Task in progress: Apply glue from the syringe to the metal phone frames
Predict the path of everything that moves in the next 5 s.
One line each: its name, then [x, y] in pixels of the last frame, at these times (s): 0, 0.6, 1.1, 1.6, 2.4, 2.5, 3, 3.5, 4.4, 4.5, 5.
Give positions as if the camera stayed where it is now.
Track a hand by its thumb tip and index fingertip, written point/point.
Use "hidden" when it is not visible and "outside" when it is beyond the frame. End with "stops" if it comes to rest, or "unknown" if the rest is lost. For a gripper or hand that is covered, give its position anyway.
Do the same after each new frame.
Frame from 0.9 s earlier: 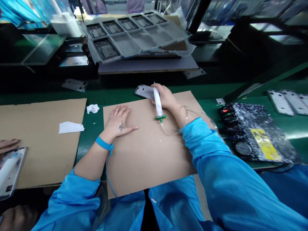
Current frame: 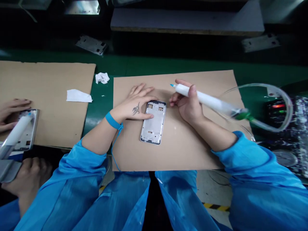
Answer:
white glue syringe with green cap: [209, 101] [198, 112] [196, 111] [197, 111] [200, 110] [200, 110] [199, 109] stops
left hand: [154, 119]/[156, 99] [159, 122]/[153, 107] [161, 122]/[154, 108] [160, 122]/[154, 108] [158, 121]/[156, 108] [158, 121]/[156, 108] [158, 122]/[156, 107] stops
right hand: [190, 87]/[175, 85] [155, 111]/[162, 106] [155, 110]/[162, 107] [156, 111]/[162, 107] [155, 112]/[163, 108] stops

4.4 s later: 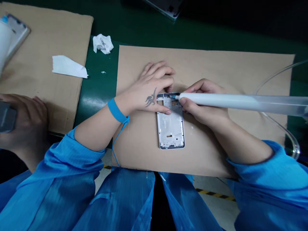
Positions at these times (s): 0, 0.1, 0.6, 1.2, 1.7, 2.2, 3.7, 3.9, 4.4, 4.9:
white glue syringe with green cap: [242, 103] [242, 103] [242, 102] [242, 102] [241, 103] [241, 104] [185, 44] [218, 45] [213, 43] [209, 55]
silver metal phone frame: [171, 121] [171, 121] [171, 121] [171, 122] [171, 121] [172, 121] outside stops
silver metal phone frame: [165, 7] [165, 7] [165, 7] [165, 7] [165, 7] [165, 7] [165, 7] outside [207, 13] hidden
left hand: [172, 117]/[170, 96] [173, 117]/[170, 95] [172, 117]/[171, 95] [172, 116]/[171, 96] [171, 117]/[171, 96] [172, 114]/[170, 95] [158, 83]/[136, 51] [163, 93]/[147, 58] [161, 94]/[158, 66] [159, 92]/[156, 67]
right hand: [173, 100]/[186, 97] [172, 100]/[185, 97] [171, 98]/[184, 95] [171, 98]/[185, 94] [171, 99]/[184, 96] [171, 102]/[183, 97] [176, 34]/[182, 4] [197, 42]/[215, 11] [193, 51]/[214, 15] [178, 62]/[204, 8]

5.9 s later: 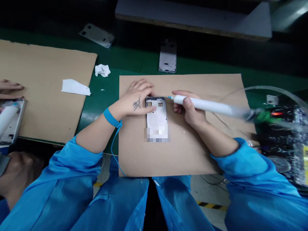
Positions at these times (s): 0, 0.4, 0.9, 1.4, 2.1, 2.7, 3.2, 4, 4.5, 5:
white glue syringe with green cap: [217, 108] [206, 111] [206, 111] [207, 110] [207, 109] [210, 108] [212, 108] [213, 107] [209, 109] [209, 107]
left hand: [154, 110]/[153, 99] [161, 124]/[156, 106] stops
right hand: [180, 100]/[172, 93] [162, 109]/[168, 105] [162, 107]/[168, 104] [161, 108]/[168, 105] [160, 109]/[168, 106] [161, 109]/[170, 107] [163, 108]/[171, 107] [164, 106]/[171, 104] [163, 107]/[169, 104] [164, 106]/[171, 105]

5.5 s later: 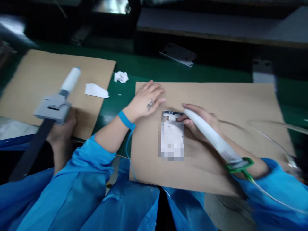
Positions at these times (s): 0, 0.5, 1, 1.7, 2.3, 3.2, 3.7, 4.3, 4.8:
white glue syringe with green cap: [212, 137] [225, 92] [189, 81] [176, 70] [174, 100] [232, 123] [225, 123] stops
silver metal phone frame: [172, 135] [203, 81] [259, 72] stops
silver metal phone frame: [179, 54] [179, 54] [179, 54] [180, 50] [171, 78] [178, 133] [175, 132] stops
left hand: [165, 102]/[163, 91] [161, 126]/[161, 95] [163, 118]/[167, 96] [163, 117]/[167, 96] [159, 96]/[152, 88] [174, 125]/[165, 110] [175, 129]/[171, 113] stops
right hand: [183, 121]/[182, 106] [145, 95]/[145, 86] [182, 71]/[187, 54] [176, 63]/[182, 42] [167, 94]/[171, 74] [182, 117]/[185, 111] [177, 118]/[181, 113] [175, 119]/[180, 114] [175, 119]/[181, 115]

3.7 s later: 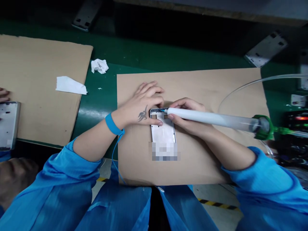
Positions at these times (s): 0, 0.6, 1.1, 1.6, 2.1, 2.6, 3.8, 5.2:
white glue syringe with green cap: [216, 119] [215, 121] [217, 121] [219, 120] [222, 119] stops

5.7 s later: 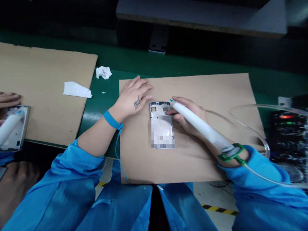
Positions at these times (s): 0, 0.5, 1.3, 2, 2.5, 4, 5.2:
white glue syringe with green cap: [202, 128] [199, 100] [169, 68] [187, 66] [196, 124] [204, 120] [208, 119]
silver metal phone frame: [162, 124] [175, 85] [247, 66] stops
silver metal phone frame: [159, 39] [159, 39] [173, 34] [183, 47] [168, 105] [158, 131] [158, 131]
left hand: [156, 99]/[153, 88] [154, 103]/[151, 83] [153, 106]/[152, 86] [154, 114]/[145, 81] [154, 115]/[146, 78] [161, 127]/[157, 109] [161, 127]/[157, 109]
right hand: [171, 115]/[171, 98] [183, 86]/[188, 71] [164, 62]/[168, 43] [181, 62]/[196, 40] [177, 114]/[180, 100] [162, 112]/[168, 108] [161, 114]/[170, 110]

